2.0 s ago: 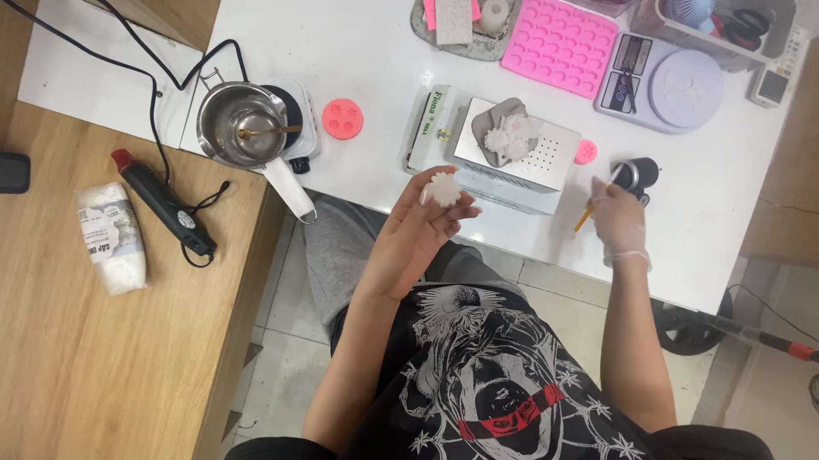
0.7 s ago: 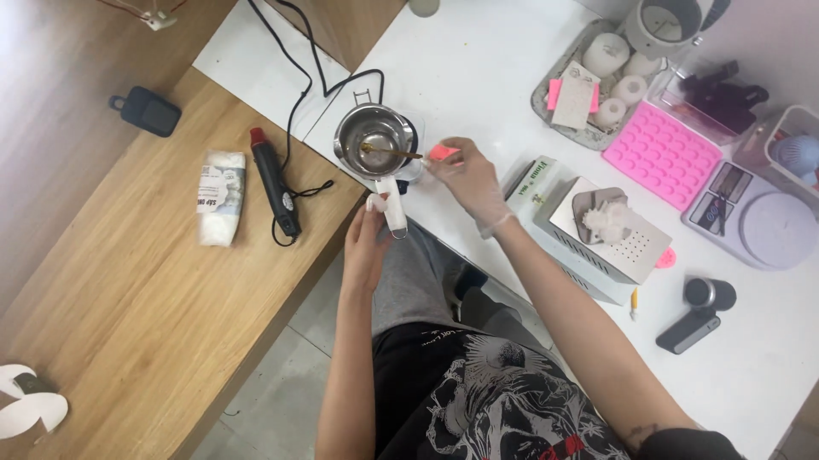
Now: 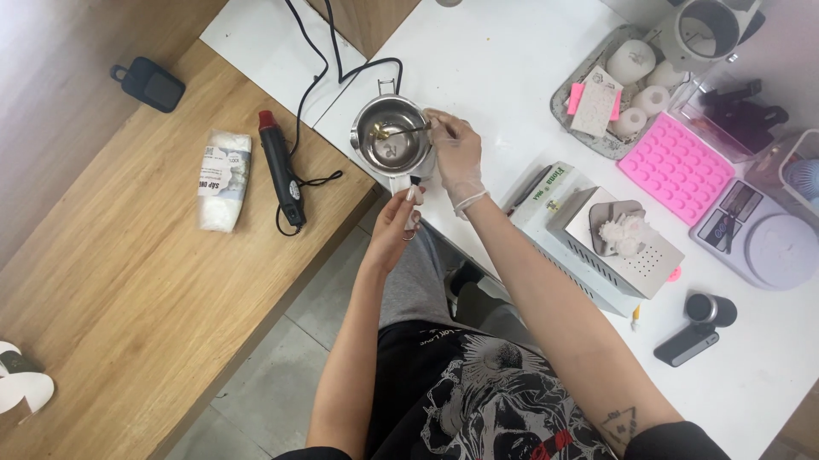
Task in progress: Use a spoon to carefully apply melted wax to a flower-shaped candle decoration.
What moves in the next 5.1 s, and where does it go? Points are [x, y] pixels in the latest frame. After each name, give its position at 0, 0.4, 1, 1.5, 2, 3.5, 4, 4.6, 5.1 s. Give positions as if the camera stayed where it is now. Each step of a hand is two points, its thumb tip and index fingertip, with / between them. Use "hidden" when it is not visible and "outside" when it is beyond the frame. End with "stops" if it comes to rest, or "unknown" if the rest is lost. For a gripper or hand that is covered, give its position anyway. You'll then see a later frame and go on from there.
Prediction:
long gold spoon: [409, 129] [401, 128] [432, 149] [443, 141] [540, 147] [708, 257] [721, 259] [754, 262] [734, 250]
small white wax flower: [415, 194] [424, 199] [426, 201] [418, 196] [411, 190] [513, 249] [525, 255] [608, 239] [588, 239]
steel melting pot with white handle: [392, 134] [397, 138] [402, 136] [405, 137] [413, 130] [478, 145] stops
left hand: [411, 198]/[422, 191] [420, 203]/[431, 197] [425, 206]/[432, 197] [416, 200]/[429, 195] [408, 195]/[418, 188] [515, 255]/[512, 238] [526, 263]/[523, 246] [607, 252]/[604, 229] [590, 256]/[590, 225]
right hand: [434, 123]/[427, 114] [424, 113]/[410, 113] [460, 130]/[442, 140] [481, 123]/[463, 132] [593, 130]/[567, 136] [744, 258]/[714, 256] [748, 258]/[713, 257] [773, 269]/[741, 266] [758, 267]/[738, 256]

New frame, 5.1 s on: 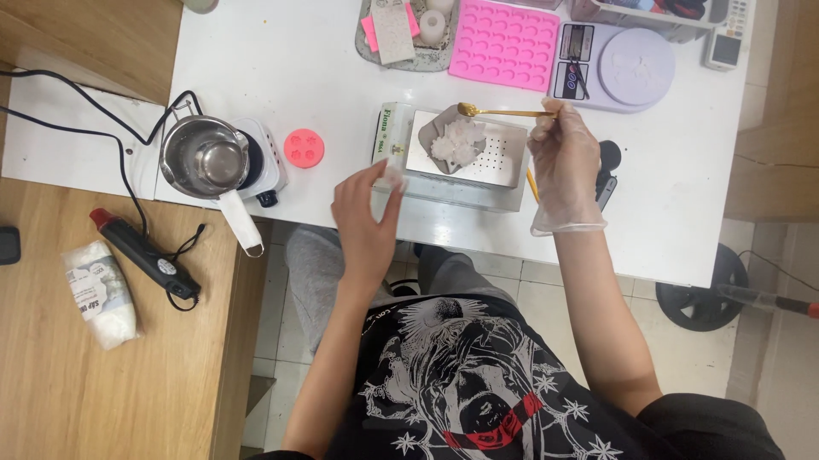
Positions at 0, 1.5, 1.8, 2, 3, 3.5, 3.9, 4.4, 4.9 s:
long gold spoon: [511, 112] [248, 150] [253, 151] [258, 143] [492, 103] [518, 106] stops
small white wax flower: [390, 176] [286, 212] [283, 211] [278, 210] [396, 155] [459, 134] stops
left hand: [401, 191]/[384, 163] [285, 213]/[287, 207] [282, 215]/[285, 209] [278, 213]/[282, 209] [383, 160]/[398, 145] [444, 140]/[460, 133] stops
right hand: [572, 106]/[548, 107] [264, 119]/[257, 134] [282, 120]/[271, 134] [288, 113]/[276, 127] [548, 77]/[527, 91] [580, 76]/[554, 92] stops

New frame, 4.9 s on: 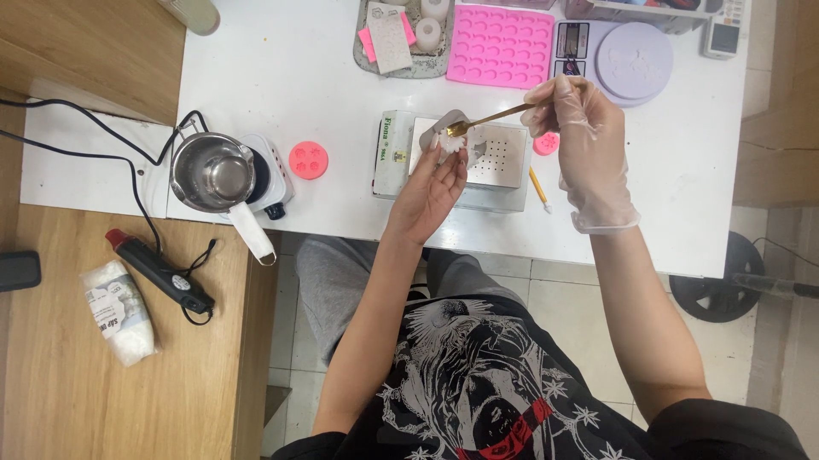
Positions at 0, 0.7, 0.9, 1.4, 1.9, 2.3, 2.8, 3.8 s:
long gold spoon: [504, 114] [497, 114] [496, 119] [507, 115] [500, 118] [509, 113] [523, 110] [534, 117]
left hand: [436, 148]/[446, 140] [436, 147]/[446, 139] [435, 147]/[444, 140] [433, 146]/[444, 139] [433, 146]/[446, 135] [434, 146]/[447, 138] [438, 144]/[443, 127] [461, 159]/[453, 135]
right hand: [562, 81]/[538, 98] [557, 79]/[531, 98] [554, 81]/[530, 102] [564, 79]/[540, 100] [558, 81]/[531, 102] [565, 79]/[542, 97] [595, 81]/[565, 101] [605, 91]/[576, 110]

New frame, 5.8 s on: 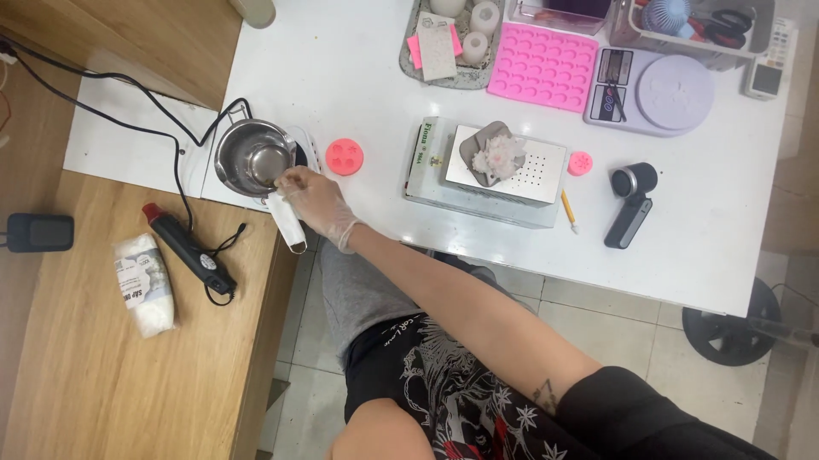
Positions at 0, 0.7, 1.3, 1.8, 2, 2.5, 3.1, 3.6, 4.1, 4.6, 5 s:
small white wax flower: [485, 162] [485, 162] [473, 161] [478, 151] [478, 148] [474, 140] [466, 144] [461, 144] stops
yellow craft knife: [568, 211] [568, 211] [568, 211] [568, 211] [568, 211] [568, 211] [568, 211] [574, 191] [552, 178] [520, 178] [517, 183]
grey candle holder with wax flowers: [491, 153] [491, 153] [486, 148] [494, 141] [495, 140] [494, 140] [484, 148] [476, 152] stops
right hand: [282, 182]/[280, 183] [355, 216]/[350, 194] [573, 186]/[576, 170] [559, 182]/[559, 167] [565, 179]/[565, 165] [585, 179]/[584, 167] [557, 203]/[570, 184] [569, 212]/[579, 189] [561, 184]/[560, 174] [522, 180]/[529, 184] [519, 183]/[532, 189]

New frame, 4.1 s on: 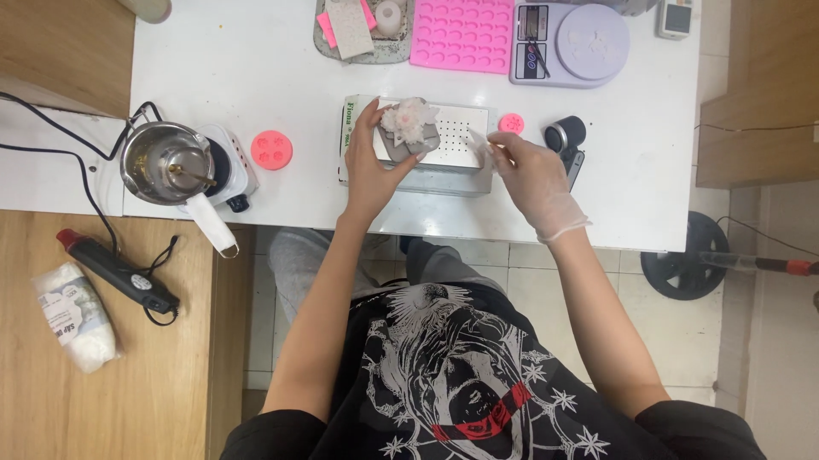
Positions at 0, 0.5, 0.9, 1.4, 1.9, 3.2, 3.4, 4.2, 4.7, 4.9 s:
yellow craft knife: [486, 144] [451, 157] [448, 162] [443, 161] stops
left hand: [421, 158]/[377, 99] [413, 157]/[371, 106] [412, 157]/[370, 109] [413, 156]/[374, 115] [413, 152]/[375, 113] [414, 149]/[375, 106] [415, 149]/[374, 106] [416, 150]/[375, 107] [418, 153]/[373, 109] [419, 154]/[379, 116]
right hand: [494, 149]/[493, 139] [458, 150]/[466, 153] [455, 154]/[470, 158] [451, 155]/[463, 159] [449, 156]/[460, 159] [440, 154]/[454, 158] [441, 154]/[452, 157] [447, 152]/[457, 156] stops

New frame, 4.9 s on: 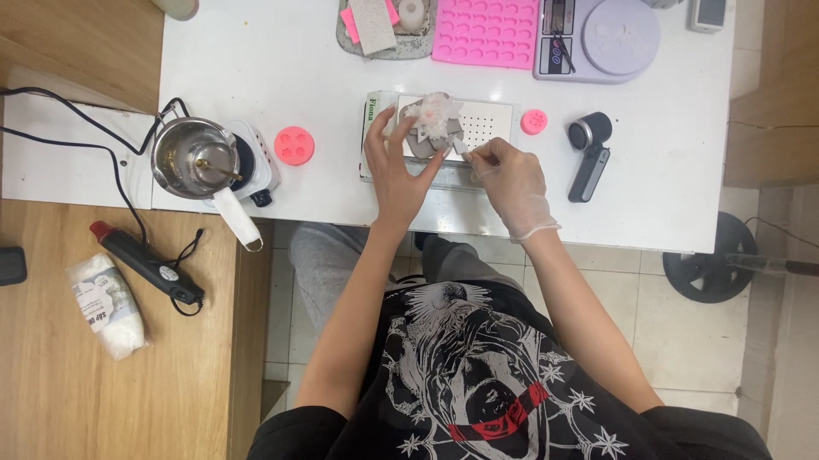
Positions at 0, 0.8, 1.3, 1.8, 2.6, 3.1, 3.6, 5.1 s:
yellow craft knife: [468, 155] [467, 155] [480, 165] [486, 166] [496, 171] [514, 183] [518, 197] [494, 148]
left hand: [442, 151]/[405, 112] [449, 150]/[445, 145] [418, 157]/[413, 151] [179, 156]/[162, 152] [157, 137]/[180, 132] [384, 197]/[383, 201] [441, 178]/[393, 110] [437, 176]/[398, 132]
right hand: [470, 154]/[479, 160] [470, 157]/[478, 159] [475, 166]/[483, 167] [480, 167]/[488, 166] [496, 172]/[504, 172] [517, 185]/[524, 186] [518, 195]/[518, 195] [484, 154]/[475, 138]

